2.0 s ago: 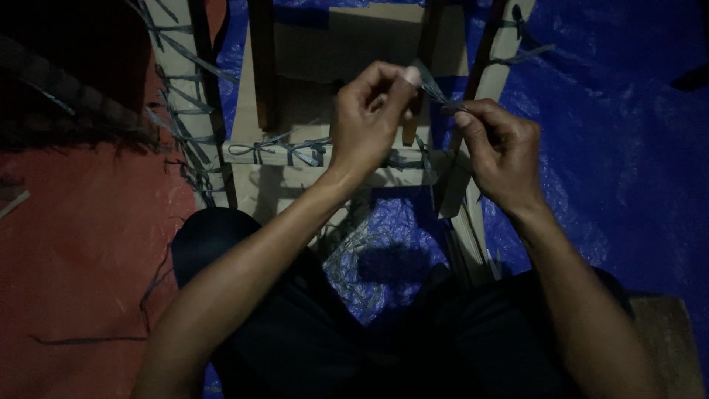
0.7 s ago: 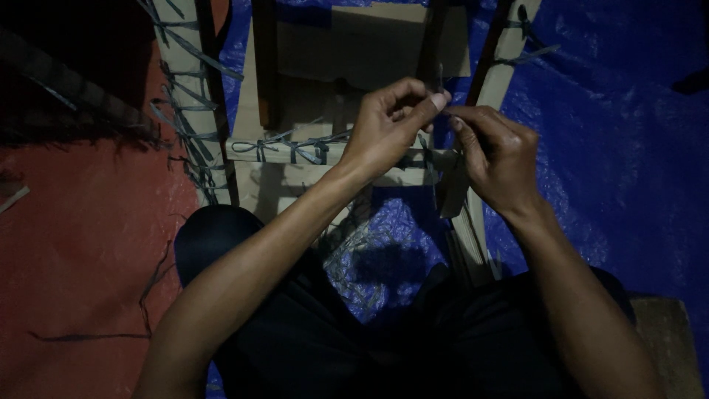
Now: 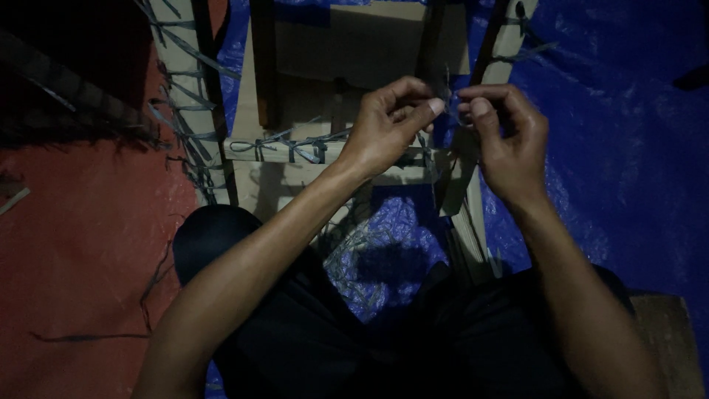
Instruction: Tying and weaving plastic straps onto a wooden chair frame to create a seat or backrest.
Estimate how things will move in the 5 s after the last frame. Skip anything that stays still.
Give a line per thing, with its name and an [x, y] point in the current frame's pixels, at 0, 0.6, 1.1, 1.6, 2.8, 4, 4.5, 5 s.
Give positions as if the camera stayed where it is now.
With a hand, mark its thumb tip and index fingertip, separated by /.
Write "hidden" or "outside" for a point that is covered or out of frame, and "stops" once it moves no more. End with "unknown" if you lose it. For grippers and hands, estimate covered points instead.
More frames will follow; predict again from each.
grey plastic strap: [450, 107] [455, 104] [462, 110] [462, 114] [461, 110] [453, 111] [397, 105] [422, 118]
left hand: [437, 103]/[437, 95] [442, 116]/[439, 96] [455, 135]/[444, 114] [451, 130]/[448, 134] [447, 114]/[453, 131] [441, 115]/[445, 129] [385, 114]/[389, 123] [420, 117]/[426, 109]
right hand: [477, 99]/[460, 97] [460, 109]/[459, 105] [469, 106]/[471, 107] [497, 87]/[497, 93] [477, 97]/[479, 101] [486, 90]/[481, 90] [608, 66]/[611, 57] [419, 137]/[416, 138]

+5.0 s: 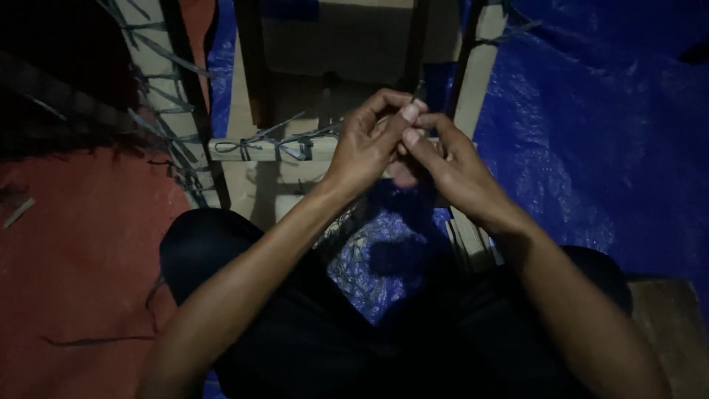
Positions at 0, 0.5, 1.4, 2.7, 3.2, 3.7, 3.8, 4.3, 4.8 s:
grey plastic strap: [414, 113] [405, 89] hidden [505, 91] [495, 91] [487, 87] [488, 86] [475, 83] [481, 70]
left hand: [412, 112]/[419, 104] [354, 52]/[366, 47] [393, 65]/[395, 57] [421, 85]/[418, 90] [457, 101]/[454, 98] [471, 88]/[474, 82] [473, 88]/[475, 83] [464, 75]/[466, 69] [430, 98]/[429, 94]
right hand: [412, 132]/[409, 133] [442, 109]/[437, 126] [515, 109]/[516, 107] [533, 91]/[538, 104] [504, 90]/[508, 102] [535, 56]/[518, 65] [529, 71]/[520, 63] [487, 87]/[490, 85] [493, 75]/[495, 78]

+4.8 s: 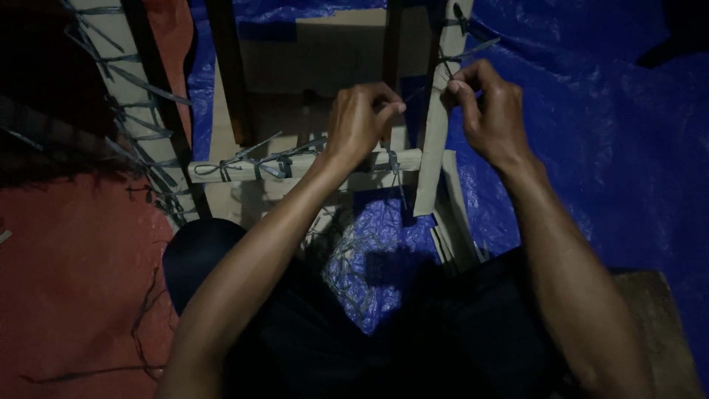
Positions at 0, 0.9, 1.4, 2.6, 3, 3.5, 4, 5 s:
grey plastic strap: [443, 80] [442, 88] [449, 94] [445, 92] [450, 86] [443, 86] [438, 85] [439, 95]
left hand: [399, 108]/[398, 104] [427, 71]/[439, 72] [430, 102]/[432, 97] [404, 80]/[407, 81] [445, 90]/[439, 94] [443, 83]/[431, 85] [429, 80]/[422, 78] [435, 85]/[434, 87]
right hand: [453, 84]/[455, 86] [451, 89]/[445, 98] [449, 100]/[443, 98] [475, 97]/[471, 96] [462, 82]/[463, 79] [445, 93]/[447, 87] [448, 79]/[451, 81] [451, 81]/[446, 90]

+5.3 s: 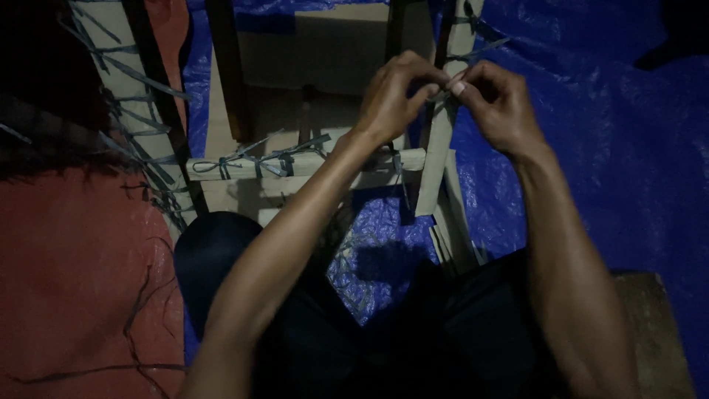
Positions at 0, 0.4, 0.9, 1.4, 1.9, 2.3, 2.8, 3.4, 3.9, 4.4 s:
left hand: [433, 87]/[443, 81] [443, 88]/[442, 86] [447, 79]/[450, 76] [451, 83]/[454, 80] [450, 87]/[450, 76] [439, 79]/[445, 67] [395, 79]/[401, 67] [381, 220]/[378, 216] [352, 242]/[350, 239] [361, 214]/[350, 205]
right hand: [453, 89]/[455, 90] [460, 91]/[462, 84] [460, 84]/[467, 78] [462, 81]/[470, 83] [461, 84]/[467, 84] [473, 87]/[476, 89] [535, 85]/[535, 86] [517, 102]/[521, 102] [469, 121]/[470, 123] [465, 128]/[465, 129]

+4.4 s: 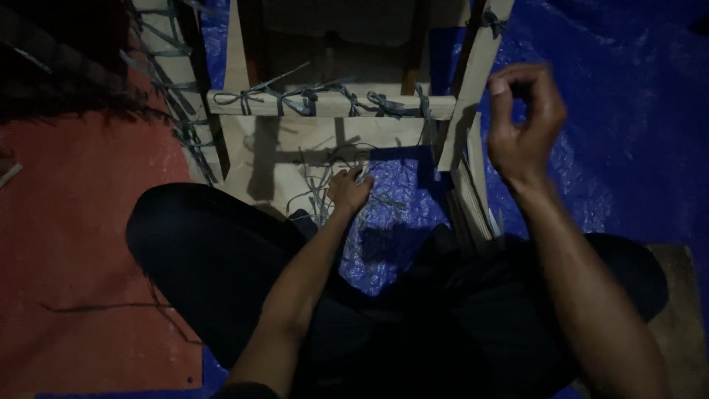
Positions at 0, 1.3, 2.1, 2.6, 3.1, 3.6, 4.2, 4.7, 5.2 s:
grey plastic strap: hidden [388, 157] [387, 143] [540, 47] [505, 140] [452, 64] [480, 75] [474, 71] [469, 69]
left hand: [372, 179]/[360, 169] [392, 158]/[385, 153] [362, 129]/[361, 132] [422, 61]/[424, 61] [435, 72]/[453, 32] [432, 60]/[426, 66] [434, 81]/[431, 76] [441, 69]/[432, 63] [476, 70]/[469, 63]
right hand: [498, 83]/[498, 85] [445, 128]/[441, 130] [419, 141]/[417, 137] [558, 70]/[558, 81] [481, 82]/[472, 73] [503, 99]/[500, 100] [491, 81]/[490, 78] [486, 71]/[482, 68] [472, 79]/[464, 81]

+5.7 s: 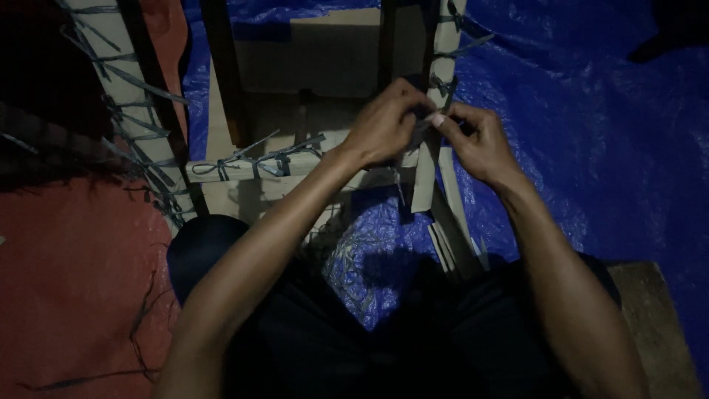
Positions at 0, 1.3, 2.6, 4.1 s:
grey plastic strap: [428, 120] [429, 110] [439, 106] [433, 114]
left hand: [406, 115]/[429, 108] [404, 96]/[405, 105] [432, 113]/[439, 104] [436, 107]/[433, 102]
right hand: [436, 123]/[432, 126] [454, 115]/[458, 122] [447, 103]/[444, 101] [434, 121]/[428, 116]

